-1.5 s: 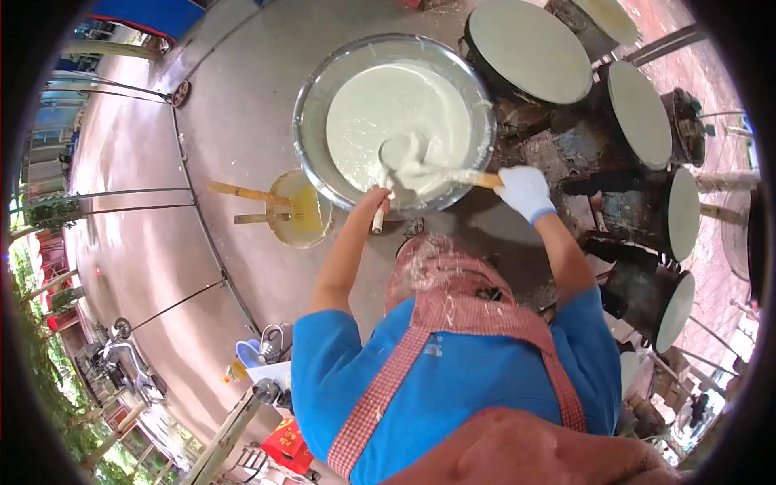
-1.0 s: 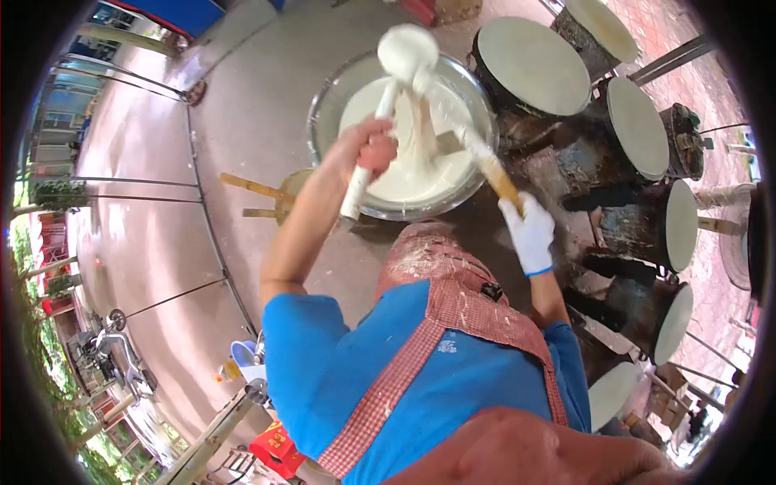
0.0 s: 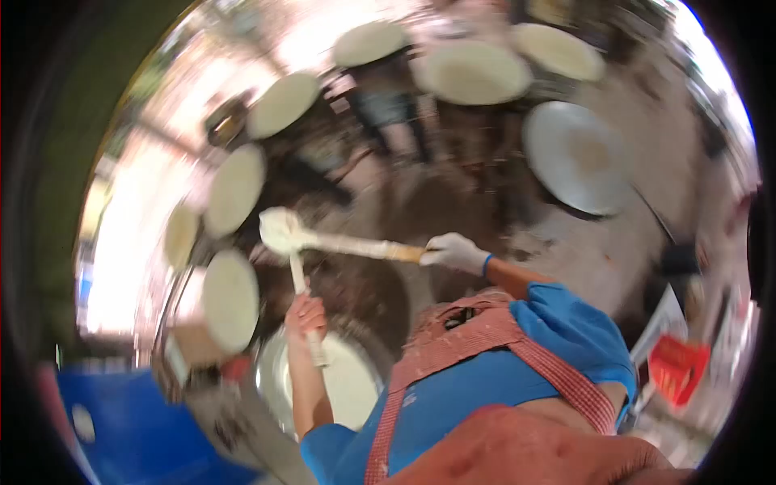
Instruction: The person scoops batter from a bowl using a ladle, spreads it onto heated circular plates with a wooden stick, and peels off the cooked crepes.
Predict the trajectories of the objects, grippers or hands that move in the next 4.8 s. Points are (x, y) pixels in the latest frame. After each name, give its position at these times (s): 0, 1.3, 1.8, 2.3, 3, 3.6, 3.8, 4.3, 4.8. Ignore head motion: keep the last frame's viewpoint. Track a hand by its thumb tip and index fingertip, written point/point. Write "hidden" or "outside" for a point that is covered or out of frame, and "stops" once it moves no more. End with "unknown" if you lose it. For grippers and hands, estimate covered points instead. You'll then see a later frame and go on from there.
metal ladle with pale handle: (297, 273) (565, 82) (496, 146) (498, 148) (459, 182) (439, 204) (434, 209) (430, 226) (396, 219)
long flat wooden spreading stick: (364, 247) (609, 174) (591, 160) (618, 168) (622, 150) (585, 164) (602, 153) (595, 150) (605, 251)
left hand: (305, 294)/(308, 295) (555, 107)/(559, 83) (479, 166)/(489, 144) (482, 168)/(489, 144) (460, 201)/(455, 199) (439, 214)/(435, 220) (438, 224)/(431, 226) (430, 236)/(423, 243) (396, 228)/(396, 228)
right hand: (427, 263)/(429, 257) (599, 197)/(599, 197) (589, 189)/(590, 189) (609, 197)/(606, 197) (620, 189)/(615, 189) (612, 192)/(608, 197) (617, 180)/(613, 177) (625, 187)/(618, 184) (615, 307)/(612, 306)

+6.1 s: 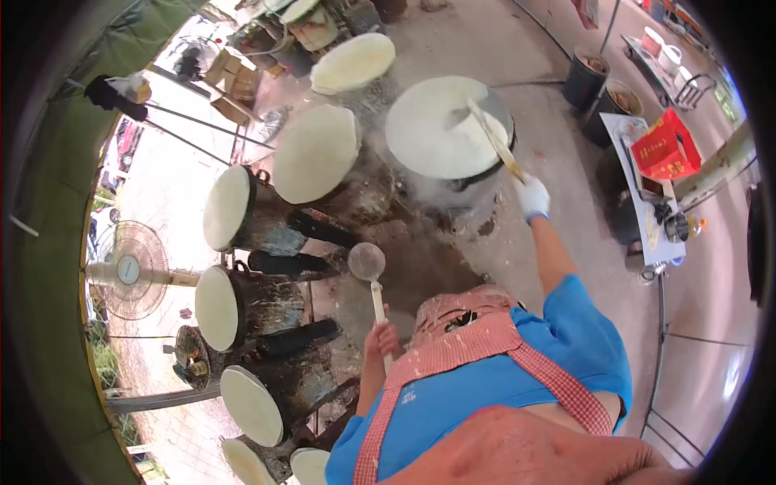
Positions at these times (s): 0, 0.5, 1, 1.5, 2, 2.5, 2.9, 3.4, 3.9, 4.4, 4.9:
metal ladle with pale handle: (377, 303) (398, 281) (399, 282) (376, 281) (379, 225) (429, 180) (358, 234) (329, 287) (284, 303) (271, 288) (273, 250)
long flat wooden spreading stick: (496, 141) (489, 163) (488, 129) (479, 148) (503, 133) (474, 171) (399, 178) (328, 100) (301, 92) (273, 60) (264, 66)
thin round crepe: (315, 153) (315, 153) (315, 153) (315, 153) (315, 153) (315, 153) (315, 153) (315, 153) (317, 158) (304, 125) (324, 74)
left hand: (381, 321)/(388, 306) (397, 295)/(393, 305) (403, 300)/(397, 310) (375, 295)/(376, 294) (380, 232)/(377, 242) (425, 183)/(425, 187) (359, 236)/(363, 235) (331, 294)/(335, 286) (286, 310)/(287, 304) (273, 297)/(275, 289) (274, 259)/(274, 250)
right hand: (511, 181)/(512, 179) (509, 191)/(511, 186) (498, 156)/(498, 151) (507, 177)/(506, 180) (527, 168)/(524, 161) (508, 211)/(507, 198) (452, 218)/(452, 201) (358, 132)/(368, 134) (334, 123)/(343, 122) (285, 70)/(296, 70) (299, 39)/(300, 35)

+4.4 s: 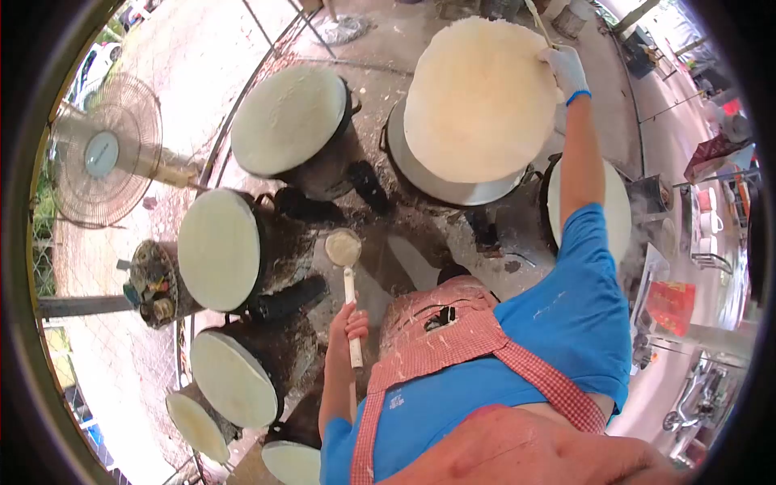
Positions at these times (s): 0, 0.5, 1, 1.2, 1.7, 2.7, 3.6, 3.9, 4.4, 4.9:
metal ladle with pale handle: (350, 291) (378, 246) (376, 259) (374, 287) (371, 417) (347, 438) (352, 451) (362, 451) (413, 480) (451, 453)
long flat wooden spreading stick: (538, 22) outside (399, 144) (353, 230) (286, 375) (108, 392) hidden hidden (268, 481) (405, 475)
thin round crepe: (480, 101) (515, 62) stops
thin round crepe: (233, 378) (233, 378) (233, 378) (233, 378) (233, 378) (145, 389) (186, 441) (199, 428) stops
left hand: (349, 303)/(357, 296) (376, 259)/(383, 249) (382, 269)/(385, 262) (381, 287)/(385, 287) (381, 414)/(380, 415) (357, 436)/(346, 435) (358, 448)/(349, 448) (367, 449)/(359, 448) (418, 477)/(409, 476) (448, 452)/(453, 453)
right hand: (548, 51)/(549, 58) (557, 21)/(558, 18) (515, 81)/(518, 73) (473, 86)/(478, 81) (300, 326)/(292, 321) (119, 390)/(116, 385) (167, 412)/(168, 410) (186, 395)/(190, 389) (249, 460)/(245, 455) (387, 472)/(374, 469)

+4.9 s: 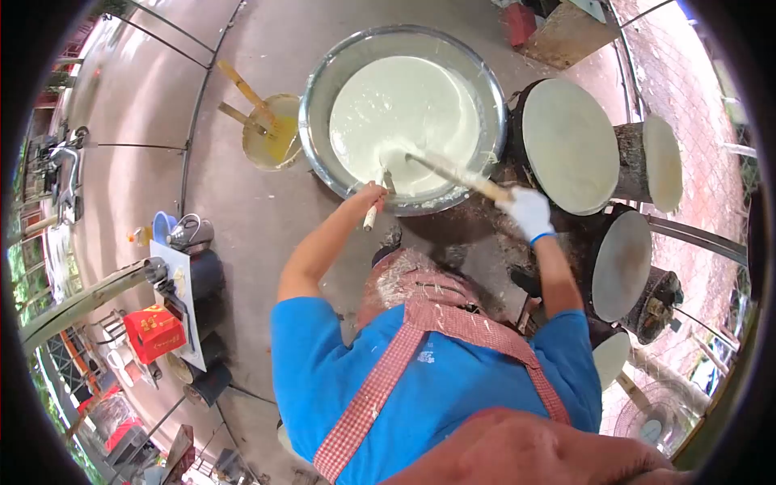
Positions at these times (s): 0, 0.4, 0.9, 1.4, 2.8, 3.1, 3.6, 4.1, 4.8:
metal ladle with pale handle: (382, 188) (369, 110) outside (515, 203) (622, 235) (586, 229) (581, 227) (547, 261) (525, 269)
long flat wooden spreading stick: (461, 177) (502, 161) (503, 44) (536, 246) (639, 278) (638, 273) (635, 317) (638, 274) (641, 282)
left hand: (387, 189)/(381, 192) (371, 122)/(359, 138) (324, 39)/(322, 21) (497, 214)/(509, 213) (606, 238)/(625, 227) (564, 240)/(579, 223) (560, 247)/(571, 224) (533, 285)/(534, 269) (513, 292)/(509, 284)
right hand: (496, 206)/(510, 203) (521, 213)/(537, 205) (536, 162)/(539, 153) (533, 302)/(530, 298) (616, 299)/(615, 299) (612, 300)/(611, 296) (621, 325)/(620, 319) (622, 311)/(619, 309) (632, 305)/(627, 300)

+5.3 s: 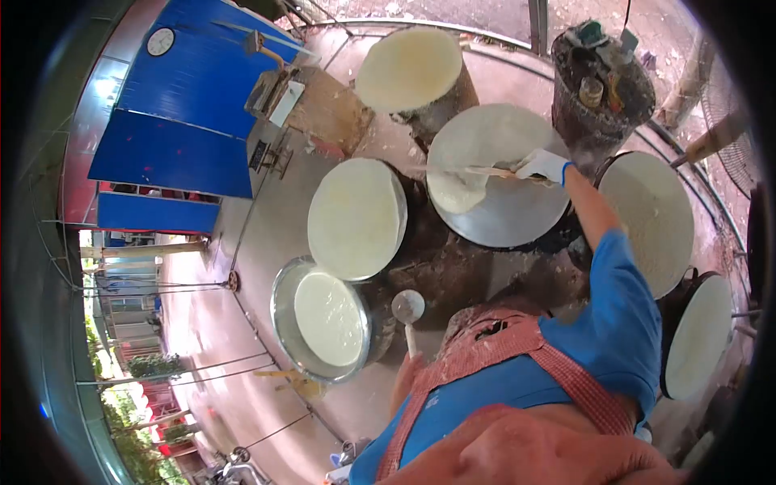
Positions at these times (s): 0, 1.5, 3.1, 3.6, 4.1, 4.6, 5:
metal ladle with pale handle: (411, 339) (378, 367) (423, 346) (403, 331) (410, 272) (468, 253) (474, 325)
long flat wooden spreading stick: (485, 171) (474, 257) (531, 202) (528, 217) (562, 209) (517, 254) (548, 287)
left hand: (419, 356)/(419, 354) (376, 384)/(385, 369) (419, 362)/(414, 371) (399, 341)/(407, 335) (412, 280)/(405, 292) (466, 260)/(460, 271) (470, 326)/(478, 329)
right hand: (532, 174)/(530, 174) (493, 292)/(499, 288) (539, 226)/(542, 221) (544, 261)/(547, 254) (568, 247)/(573, 244) (531, 298)/(537, 292) (548, 358)/(564, 348)

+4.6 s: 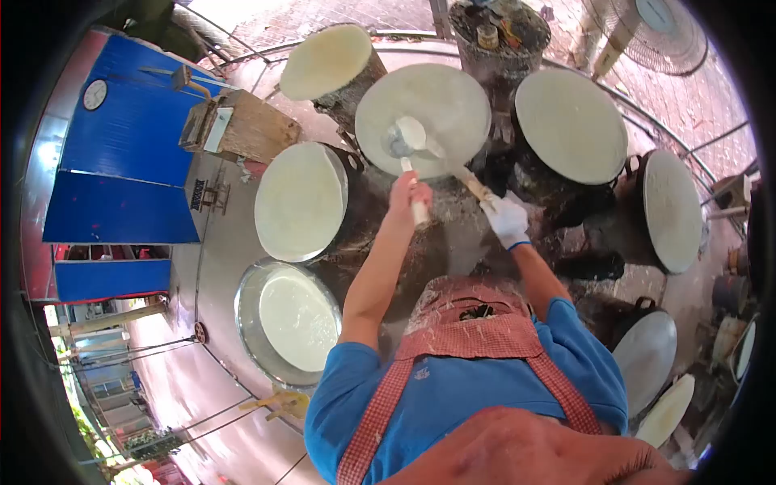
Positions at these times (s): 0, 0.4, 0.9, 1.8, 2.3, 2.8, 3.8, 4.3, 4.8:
metal ladle with pale handle: (410, 172) (438, 231) (566, 259) (513, 285) (319, 387) (314, 362) (234, 368) (445, 327) (644, 376)
long flat wooden spreading stick: (458, 171) (497, 184) (636, 225) (582, 220) (344, 283) (323, 344) (285, 340) (493, 360) (630, 420)
left hand: (410, 179)/(408, 194) (435, 234)/(444, 235) (559, 260)/(569, 269) (518, 291)/(514, 299) (337, 404)/(327, 386) (321, 364)/(318, 370) (237, 373)/(237, 368) (438, 330)/(444, 335) (637, 380)/(647, 372)
right hand: (487, 207)/(491, 201) (529, 255)/(540, 238) (624, 285)/(629, 292) (598, 279)/(594, 276) (399, 294)/(404, 278) (344, 344)/(351, 332) (329, 355)/(342, 351) (505, 409)/(509, 405) (580, 445)/(587, 445)

